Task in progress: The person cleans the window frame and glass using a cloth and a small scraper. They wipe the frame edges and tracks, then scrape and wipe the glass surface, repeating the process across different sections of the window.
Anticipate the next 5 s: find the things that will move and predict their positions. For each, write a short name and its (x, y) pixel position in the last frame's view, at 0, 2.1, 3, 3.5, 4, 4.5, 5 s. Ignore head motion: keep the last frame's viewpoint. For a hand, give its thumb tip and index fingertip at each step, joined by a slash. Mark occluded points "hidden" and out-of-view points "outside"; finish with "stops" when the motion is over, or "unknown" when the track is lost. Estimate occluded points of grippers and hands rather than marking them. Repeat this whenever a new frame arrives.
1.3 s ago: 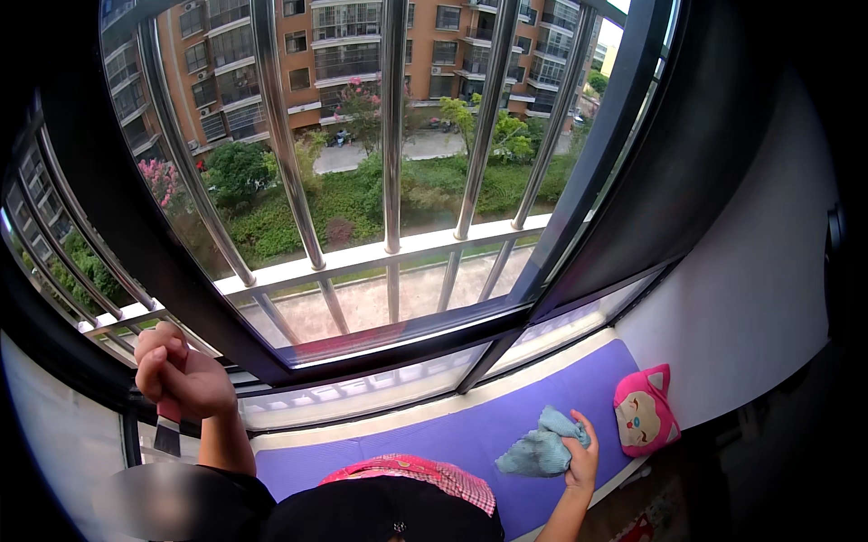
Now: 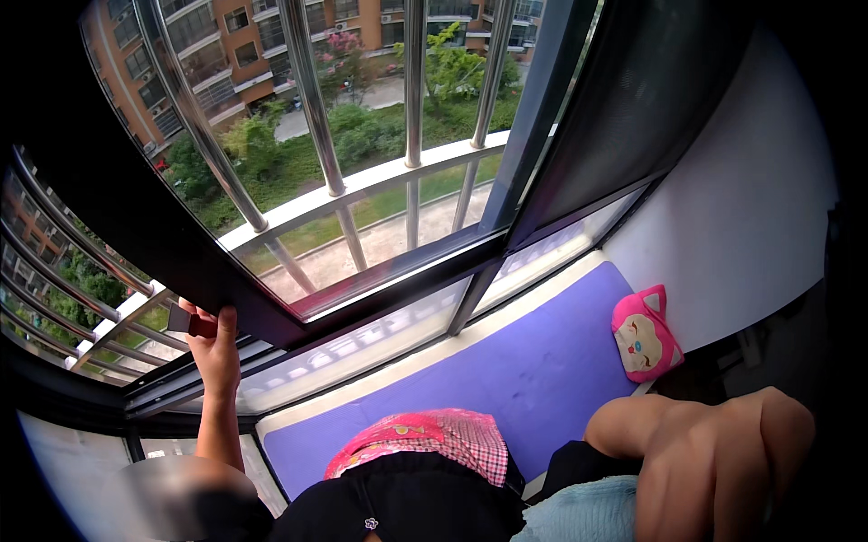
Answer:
light blue cloth: (583, 514) (611, 418) (570, 381) (552, 437) (488, 428) (464, 443) (429, 395)
small red-handled scraper: (194, 322) (480, 177) (512, 202) (403, 238) (278, 284) (194, 326) (343, 390)
black-framed sliding glass window: (346, 122) (595, 64) (634, 86) (555, 94) (442, 109) (346, 113) (320, 127)
left hand: (227, 305)/(210, 290) (510, 199)/(496, 179) (516, 214)/(501, 194) (436, 240)/(423, 220) (314, 282)/(303, 267) (224, 320)/(216, 313) (361, 396)/(371, 396)

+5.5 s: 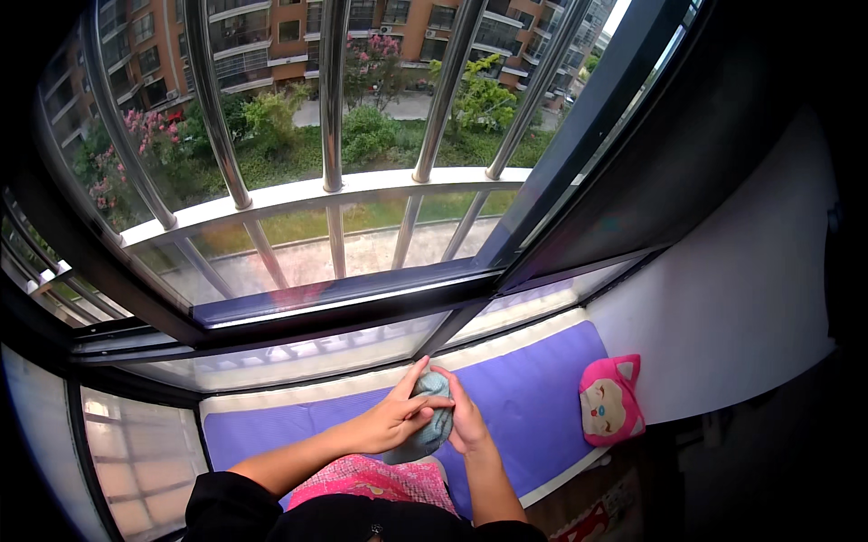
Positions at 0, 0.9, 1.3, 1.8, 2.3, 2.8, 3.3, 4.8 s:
light blue cloth: (426, 417) (428, 393) (423, 335) (449, 350) (459, 345) (467, 337) (461, 339) (468, 339)
small red-handled scraper: (341, 393) (437, 379) (509, 372) (513, 358) (496, 304) (514, 336) (527, 328) (485, 316)
left hand: (431, 416)/(451, 405) (433, 386)/(426, 372) (427, 344)/(396, 323) (435, 356)/(402, 335) (450, 348)/(454, 339) (463, 349)/(459, 328) (453, 352)/(455, 325) (474, 348)/(474, 320)
right hand: (454, 374)/(428, 369) (450, 373)/(447, 374) (512, 363)/(507, 358) (491, 353)/(490, 341) (481, 310)/(493, 284) (523, 351)/(519, 332) (540, 344)/(538, 330) (491, 335)/(489, 326)

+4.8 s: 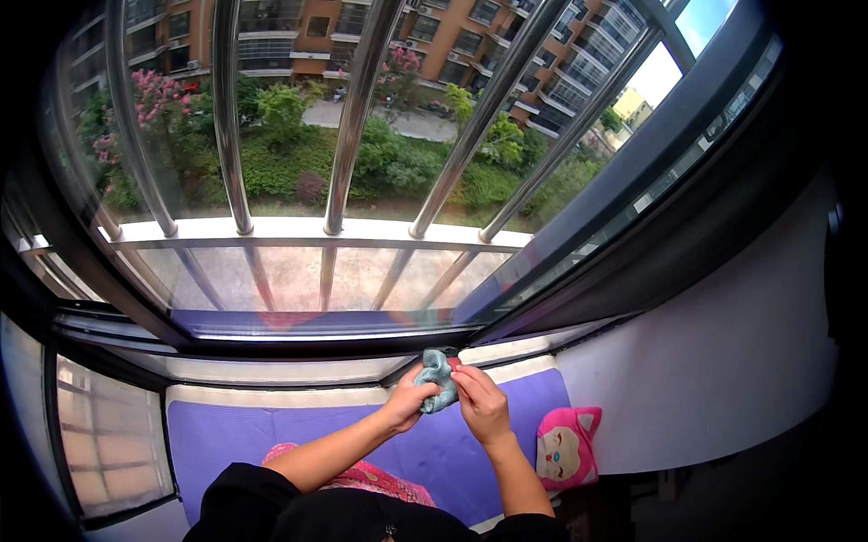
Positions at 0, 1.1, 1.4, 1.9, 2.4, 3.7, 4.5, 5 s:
light blue cloth: (435, 381) (437, 376) (418, 384) (432, 375) (447, 370) (396, 427) (382, 420) (386, 421)
small red-handled scraper: (454, 364) (458, 350) (433, 359) (456, 348) (471, 362) hidden hidden (438, 418)
left hand: (439, 390)/(443, 363) (430, 381)/(426, 351) (405, 381)/(414, 353) (418, 378)/(424, 345) (425, 374)/(427, 355) (415, 398)/(420, 386) (374, 416)/(393, 411) (389, 442)/(399, 422)
right hand: (457, 383)/(456, 374) (466, 359)/(461, 351) (447, 374)/(436, 364) (465, 355)/(461, 347) (477, 369)/(472, 368) (415, 433)/(422, 403) (408, 438)/(399, 424) (417, 426)/(426, 403)

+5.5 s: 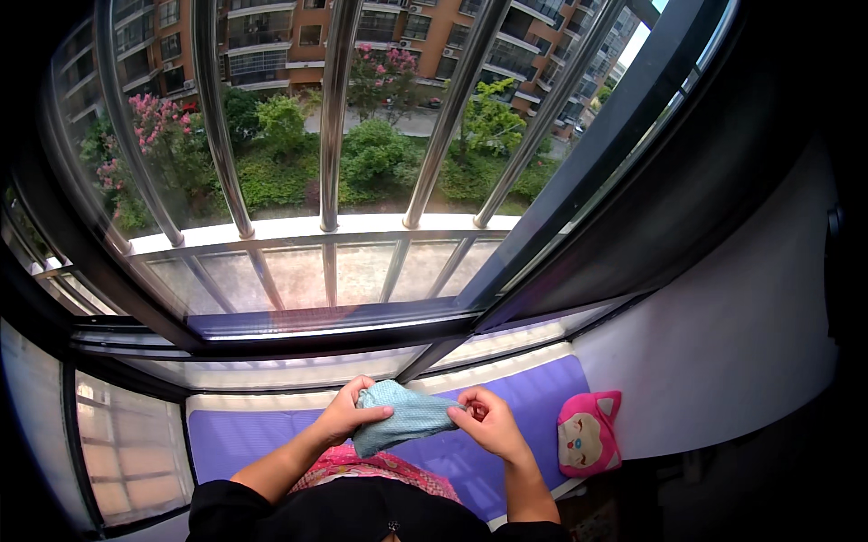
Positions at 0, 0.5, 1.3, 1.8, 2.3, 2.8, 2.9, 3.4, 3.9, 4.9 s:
light blue cloth: (400, 415) (412, 344) (397, 363) (448, 340) (434, 353) (449, 345) (442, 347) stops
small red-handled scraper: (475, 411) (469, 339) (455, 354) (464, 345) (458, 383) (462, 345) (460, 347) (461, 338) (470, 343) (464, 341)
left hand: (391, 408)/(389, 386) (424, 362)/(441, 343) (427, 361)/(432, 338) (424, 363)/(439, 324) (425, 359)/(431, 346) (430, 359)/(447, 350) (424, 361)/(439, 352) (421, 364)/(437, 353) (422, 363)/(438, 346) (414, 371)/(430, 353)
right hand: (450, 407)/(455, 405) (463, 334)/(468, 332) (458, 384)/(455, 369) (467, 375)/(464, 358) (463, 407)/(459, 392) (461, 372)/(462, 355) (461, 371)/(460, 355) (473, 356)/(463, 343) (465, 352)/(468, 343) (461, 344)/(463, 343)

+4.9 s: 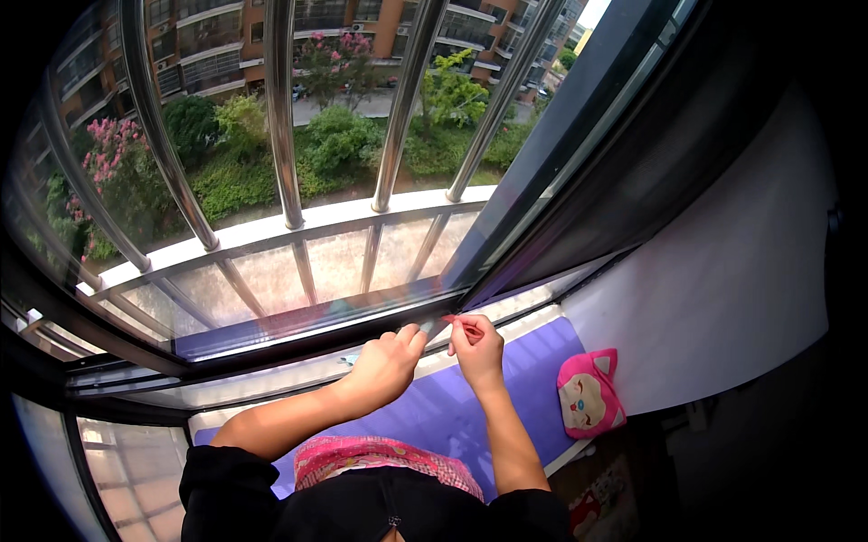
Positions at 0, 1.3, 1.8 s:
light blue cloth: (425, 332) (376, 345) (428, 328)
left hand: (405, 358)/(419, 338) (424, 342)/(436, 319) (404, 348)/(417, 323)

